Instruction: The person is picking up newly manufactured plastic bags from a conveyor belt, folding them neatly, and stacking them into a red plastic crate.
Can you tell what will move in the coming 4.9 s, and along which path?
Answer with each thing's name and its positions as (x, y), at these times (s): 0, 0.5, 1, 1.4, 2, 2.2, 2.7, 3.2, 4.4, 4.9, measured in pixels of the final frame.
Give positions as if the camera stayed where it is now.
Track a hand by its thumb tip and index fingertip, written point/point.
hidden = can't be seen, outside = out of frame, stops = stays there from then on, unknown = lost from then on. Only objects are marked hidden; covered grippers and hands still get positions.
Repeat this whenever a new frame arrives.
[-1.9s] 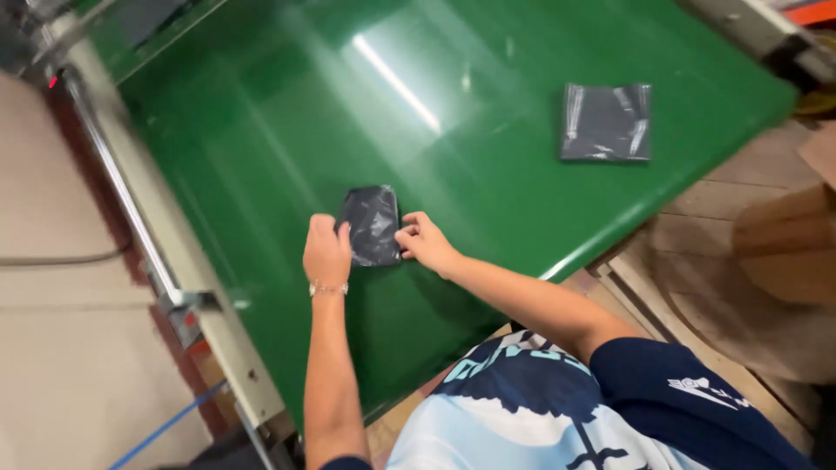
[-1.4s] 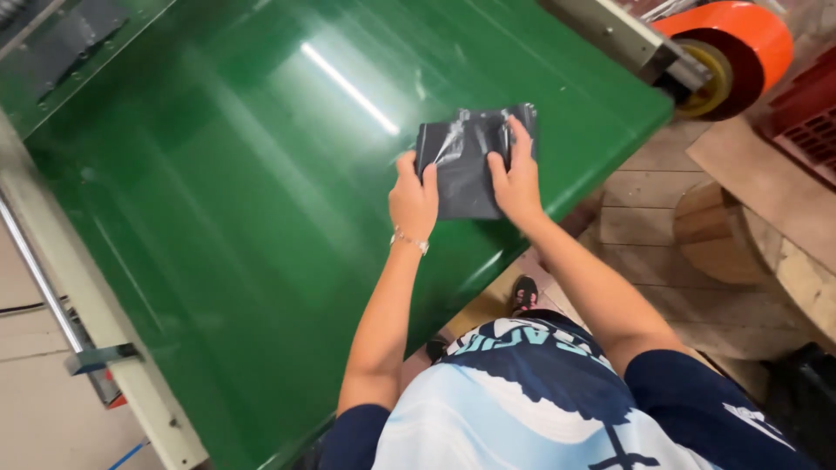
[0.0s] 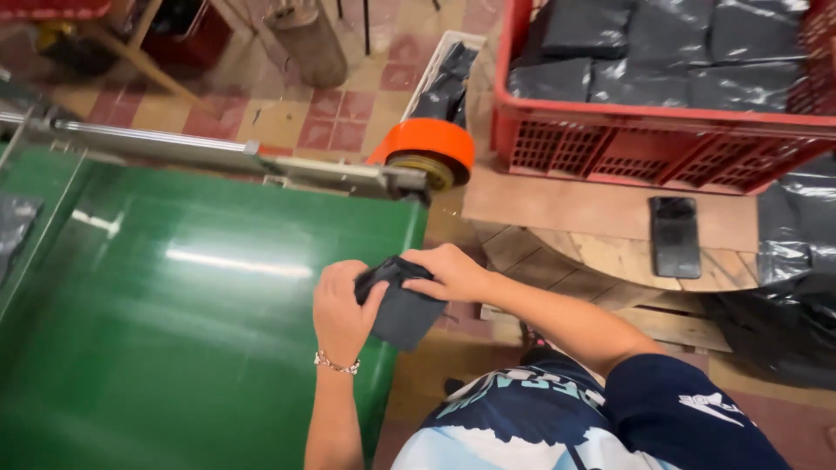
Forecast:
black plastic bag: (402, 300) (599, 87) (584, 18) (578, 28) (566, 21) (568, 27) (560, 28) hidden hidden hidden
black plastic bag: (405, 311) (588, 105) (577, 36) (573, 45) hidden hidden hidden hidden hidden hidden
black plastic bag: hidden hidden hidden hidden outside outside outside outside (266, 312) (246, 326)
left hand: (383, 282)/(360, 265) (573, 77)/(545, 76) (555, 14)/(542, 21) (544, 32)/(528, 33) (547, 29)/(532, 41) (554, 19)/(536, 39) (579, 124)/(580, 122) (435, 379)/(426, 368) (381, 383)/(352, 382) (324, 411)/(321, 411)
right hand: (403, 284)/(396, 264) (634, 74)/(636, 56) (618, 3)/(621, 2) (618, 18)/outside (550, 37)/(551, 7) (550, 45)/(549, 18) (552, 32)/(557, 5) (418, 165)/(408, 160) (380, 269)/(390, 255) (352, 256)/(342, 263)

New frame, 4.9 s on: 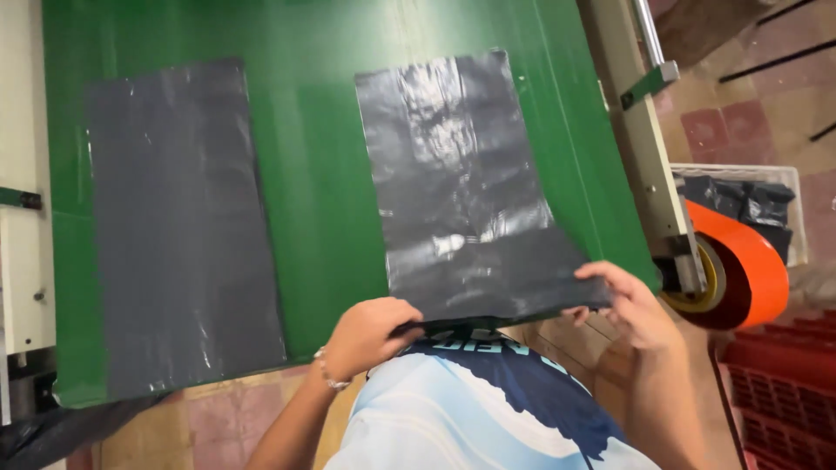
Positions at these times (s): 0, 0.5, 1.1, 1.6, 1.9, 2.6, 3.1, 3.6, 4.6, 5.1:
black plastic bag: (464, 196) (456, 160) (453, 153) (449, 150) (459, 187) (464, 196) (466, 195) (494, 209) (479, 219) (479, 219)
black plastic bag: (186, 228) (186, 228) (186, 228) (186, 228) (186, 228) (186, 228) (186, 228) (186, 228) (195, 228) (214, 217)
left hand: (421, 325)/(418, 321) (388, 112)/(378, 116) (385, 105)/(366, 92) (381, 128)/(419, 144) (358, 159)/(385, 165) (463, 203)/(452, 165) (424, 235)/(416, 232) (448, 171)/(453, 206) (313, 359)/(263, 310) (174, 395)/(157, 357)
right hand: (613, 301)/(575, 268) (515, 110)/(535, 111) (494, 99)/(512, 68) (496, 102)/(494, 91) (533, 192)/(523, 187) (442, 196)/(455, 157) (456, 228)/(454, 181) (507, 245)/(501, 240) (349, 356)/(312, 338) (263, 378)/(239, 347)

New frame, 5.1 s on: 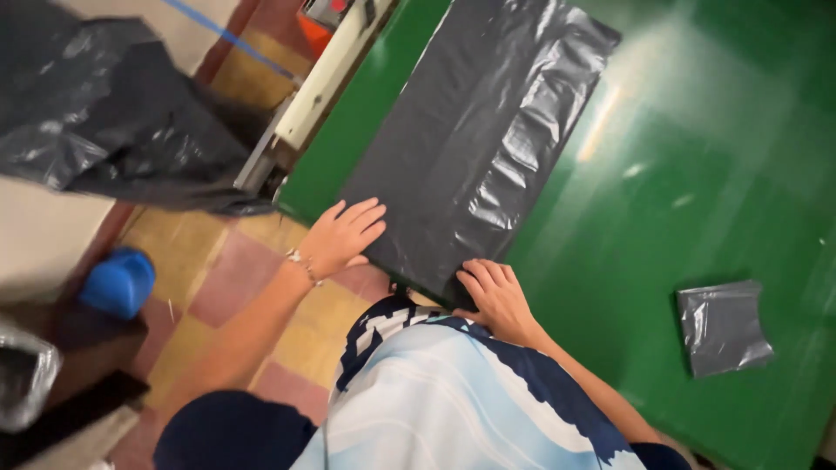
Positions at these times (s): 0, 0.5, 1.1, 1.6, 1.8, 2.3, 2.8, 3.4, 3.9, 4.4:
black plastic bag: (477, 144) (499, 101) (508, 107) (507, 94) (488, 113) (486, 121) (487, 141) (493, 183) (498, 179) (632, 291)
left hand: (361, 263)/(384, 228) (459, 52)/(455, 48) outside outside/(494, 33) outside/(461, 29) (428, 120)/(433, 97) (441, 172)/(435, 167) (475, 147)/(462, 157) (502, 161)/(498, 149) (670, 297)/(660, 278)
right hand: (451, 312)/(457, 274) (561, 153)/(569, 151) (589, 55)/(616, 37) (578, 47)/(589, 38) (548, 114)/(548, 107) (528, 164)/(523, 153) (446, 185)/(454, 150) (509, 208)/(503, 202) (520, 200)/(515, 197) (688, 350)/(736, 352)

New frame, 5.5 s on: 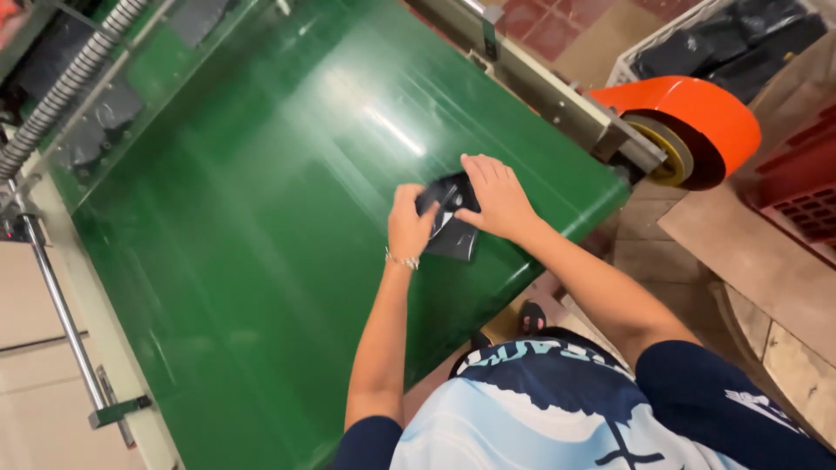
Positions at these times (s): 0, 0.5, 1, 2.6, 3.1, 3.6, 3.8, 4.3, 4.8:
black plastic bag: (452, 228) (480, 338) (786, 338) hidden hidden hidden hidden hidden hidden
black plastic bag: (447, 209) (479, 325) (802, 332) hidden hidden hidden hidden hidden hidden
left hand: (436, 206)/(423, 194) (470, 311)/(470, 299) (508, 342)/(512, 341) (745, 376)/(741, 375) (669, 395)/(669, 394) (544, 446)/(548, 450) outside outside outside
right hand: (459, 219)/(464, 159) (488, 322)/(480, 299) outside outside unknown

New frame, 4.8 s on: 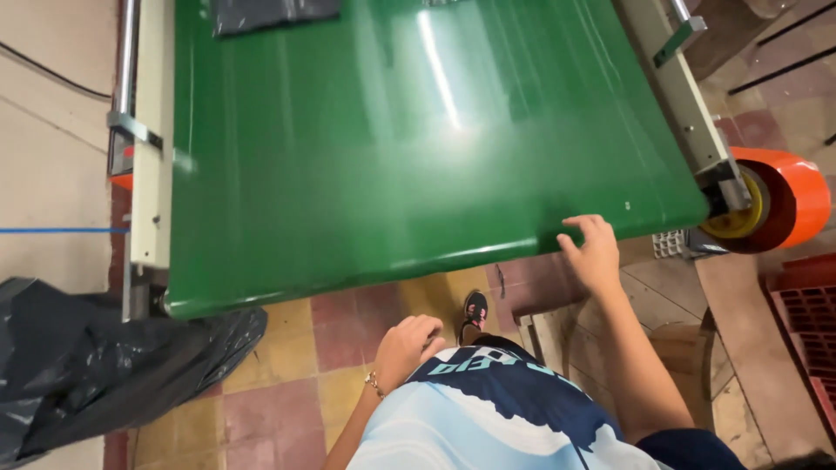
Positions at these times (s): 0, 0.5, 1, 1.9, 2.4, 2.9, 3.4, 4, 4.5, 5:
black plastic bag: (444, 4) (444, 4) (528, 135) (543, 131) (529, 138) (518, 138) (520, 130) (520, 160) (526, 155) (532, 154)
left hand: (437, 337)/(435, 337) (503, 272)/(500, 242) (508, 258)/(499, 205) (477, 246)/(492, 233) (463, 134)/(448, 150) (446, 109)/(435, 123) (476, 105)/(497, 124) (442, 173)/(423, 159) (522, 181)/(498, 143) (499, 206)/(495, 204)
right hand: (563, 237)/(566, 225) (594, 190)/(618, 173) (590, 223)/(626, 211) (627, 188)/(630, 174) (594, 124)/(597, 127) (538, 91)/(545, 60) (535, 87)/(534, 72) (579, 174)/(574, 168) (511, 168)/(523, 128) (501, 218)/(496, 182)

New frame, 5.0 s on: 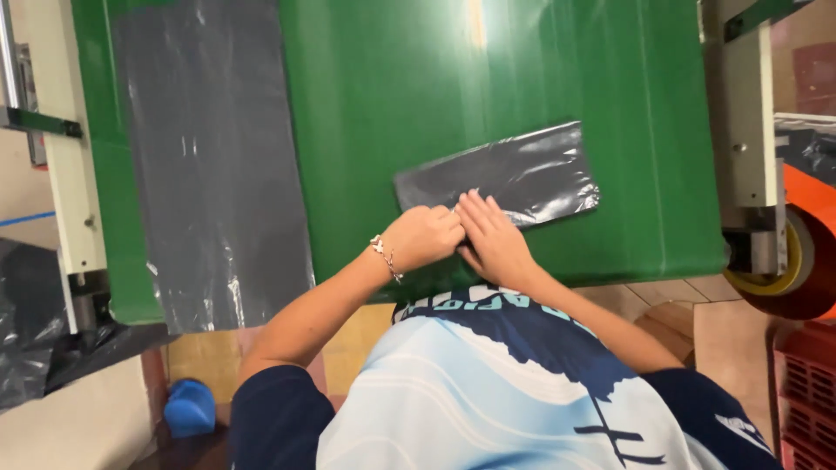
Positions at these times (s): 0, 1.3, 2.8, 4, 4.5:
black plastic bag: (503, 179) (526, 187) stops
black plastic bag: (213, 163) (245, 184) (264, 77) (239, 80) (235, 97)
left hand: (456, 237)/(452, 234) (277, 218)/(246, 188) (173, 139)/(177, 143) (155, 152)/(156, 156) (193, 134)/(165, 109)
right hand: (459, 248)/(455, 208) (337, 320)/(298, 295) outside (286, 136)/(284, 116) (255, 77)/(247, 45)

